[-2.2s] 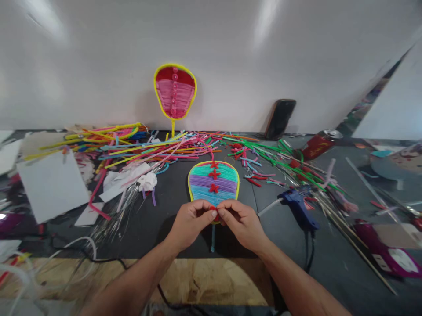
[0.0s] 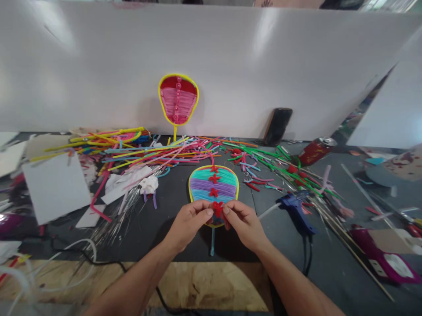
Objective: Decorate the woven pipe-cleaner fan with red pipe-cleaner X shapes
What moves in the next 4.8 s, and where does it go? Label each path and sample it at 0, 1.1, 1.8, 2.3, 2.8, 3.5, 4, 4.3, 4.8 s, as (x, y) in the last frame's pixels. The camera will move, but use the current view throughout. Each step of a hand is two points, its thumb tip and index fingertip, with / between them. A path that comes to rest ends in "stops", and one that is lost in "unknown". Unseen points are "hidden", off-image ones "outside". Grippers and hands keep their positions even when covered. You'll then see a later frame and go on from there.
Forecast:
red pipe-cleaner X shape: (217, 209) (216, 216) (216, 213) (215, 213) (215, 213) (218, 220) (215, 212) (215, 212) (222, 209)
left hand: (213, 209)/(216, 214) (216, 215)/(215, 221) (215, 214)/(216, 219) (216, 213)/(216, 217) (212, 212)/(211, 218) (216, 220)/(216, 227) (212, 212)/(213, 218) (215, 212)/(215, 217) (219, 214)/(220, 215)
right hand: (223, 208)/(225, 218) (222, 211)/(218, 215) (219, 215)/(217, 219) (219, 218)/(215, 214) (223, 211)/(220, 214) (218, 213)/(221, 224) (217, 216)/(220, 222) (217, 216)/(218, 221) (226, 205)/(226, 213)

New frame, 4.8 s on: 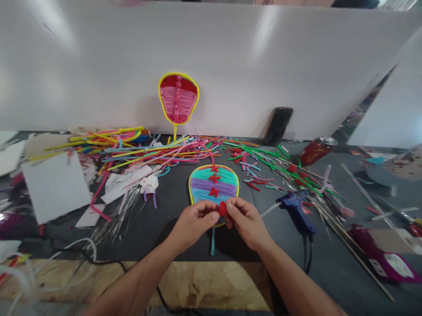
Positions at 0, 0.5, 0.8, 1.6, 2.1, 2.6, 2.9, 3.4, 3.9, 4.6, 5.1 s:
red pipe-cleaner X shape: (222, 209) (220, 213) (218, 210) (218, 211) (218, 211) (217, 210) (218, 212) (218, 214) (219, 212) (216, 216) (216, 211)
left hand: (220, 214)/(220, 214) (220, 218)/(217, 220) (219, 214)/(217, 214) (217, 213)/(215, 215) (215, 213)/(215, 217) (214, 213)/(216, 216) (213, 215)/(217, 219) (215, 216)/(218, 221) (216, 212)/(215, 217) (216, 208)/(214, 217) (212, 205)/(216, 213)
right hand: (227, 204)/(226, 213) (224, 207)/(224, 216) (223, 207)/(225, 216) (219, 212)/(221, 218) (219, 213)/(222, 219) (218, 213)/(219, 218) (219, 212)/(221, 219) (221, 216)/(219, 220) (223, 210)/(220, 217) (225, 206)/(226, 220) (218, 214)/(223, 221)

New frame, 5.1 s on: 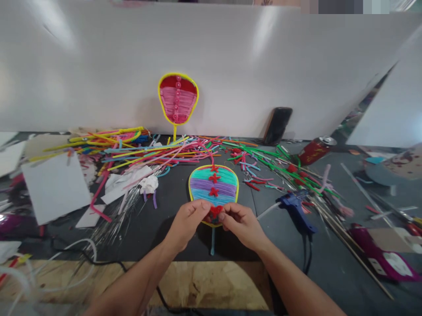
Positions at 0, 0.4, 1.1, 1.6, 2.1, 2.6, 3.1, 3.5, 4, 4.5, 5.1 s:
red pipe-cleaner X shape: (216, 211) (210, 199) (198, 189) (200, 190) (207, 195) stops
blue hot glue gun: (295, 212) (295, 212) (294, 205) (325, 204) (306, 208) (246, 213) (244, 215) (244, 214) (244, 214) (244, 215) (249, 209)
left hand: (212, 205)/(216, 213) (212, 203)/(209, 201) (200, 193)/(198, 194) (202, 195)/(201, 195) (208, 199)/(207, 200) stops
right hand: (219, 214)/(223, 221) (237, 197)/(229, 207) (293, 211)/(299, 198) (319, 209)/(319, 198) (309, 204)/(293, 205) (248, 223)/(241, 203) (245, 223)/(240, 203) (242, 222)/(241, 203) (241, 225)/(240, 202) (240, 224)/(240, 203) (246, 217)/(246, 198)

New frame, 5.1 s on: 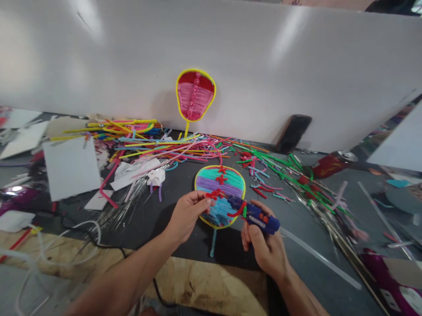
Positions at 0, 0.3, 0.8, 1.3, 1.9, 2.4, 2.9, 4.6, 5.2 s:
teal and purple woven fan: (220, 192) (220, 192) (220, 192) (220, 192) (220, 192) (220, 192) (220, 192) (209, 171) (201, 169)
red pipe-cleaner X shape: (211, 196) (208, 191) (215, 204) (216, 205) (215, 205) (204, 177) stops
blue hot glue gun: (255, 215) (284, 206) (298, 208) (297, 207) (300, 208) (329, 211) (325, 208) (279, 219) (278, 227)
left hand: (212, 200)/(211, 201) (209, 197)/(208, 197) (217, 207)/(219, 206) (213, 207)/(218, 204) (214, 207)/(220, 207) (206, 200)/(214, 194) (205, 208)/(218, 209) (192, 164)/(185, 151) (188, 172)/(185, 162)
right hand: (251, 222)/(252, 203) (289, 207)/(275, 219) (306, 207)/(288, 222) (306, 205)/(289, 221) (310, 205)/(290, 220) (353, 210)/(317, 219) (344, 207)/(313, 213) (280, 229)/(289, 208) (302, 210)/(295, 218)

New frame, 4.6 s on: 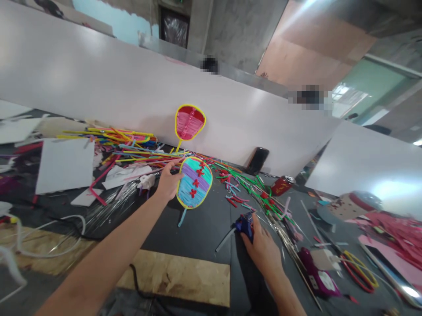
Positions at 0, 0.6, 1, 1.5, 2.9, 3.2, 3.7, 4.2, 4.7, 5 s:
short red pipe-cleaner piece: hidden hidden hidden hidden hidden hidden (239, 187) (246, 184) (204, 214) (201, 215)
short red pipe-cleaner piece: hidden hidden hidden hidden hidden hidden hidden (252, 184) (211, 213) (208, 215)
left hand: (183, 173)/(179, 162) (179, 179)/(177, 170) (207, 231)/(215, 220) (212, 260)/(218, 238) (208, 234)/(214, 225) (205, 231)/(210, 229) (204, 233)/(208, 231) (200, 223)/(210, 214) (205, 218)/(207, 218) (199, 218)/(199, 223)
right hand: (246, 231)/(253, 214) (260, 212)/(256, 220) (242, 178)/(240, 185) (224, 181)/(220, 178) (243, 180)/(245, 183) (234, 200)/(236, 202) (238, 191)/(238, 193) (244, 183)/(246, 184) (208, 216)/(204, 214) (207, 216)/(202, 216)

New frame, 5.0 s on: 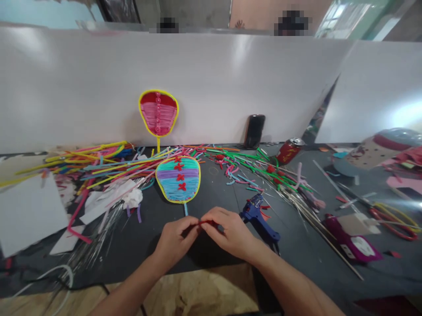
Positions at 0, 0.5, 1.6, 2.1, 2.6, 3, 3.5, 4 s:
short red pipe-cleaner piece: (200, 223) (200, 218) (201, 229) (213, 234) (196, 211) (197, 220) (199, 222) (200, 225)
short red pipe-cleaner piece: (207, 222) (203, 223) (205, 221) (224, 194) (204, 213) (203, 218) (202, 220) (205, 226)
left hand: (199, 226)/(202, 230) (196, 221)/(199, 227) (204, 230)/(202, 231) (206, 237)/(211, 229) (198, 219)/(197, 220) (203, 226)/(202, 226) (202, 224)/(202, 229) (182, 219)/(188, 210)
right hand: (206, 224)/(200, 226) (211, 215)/(212, 220) (209, 219)/(201, 211) (227, 199)/(223, 200) (213, 214)/(210, 216) (206, 223)/(205, 226) (205, 225)/(200, 222) (208, 227)/(203, 230)

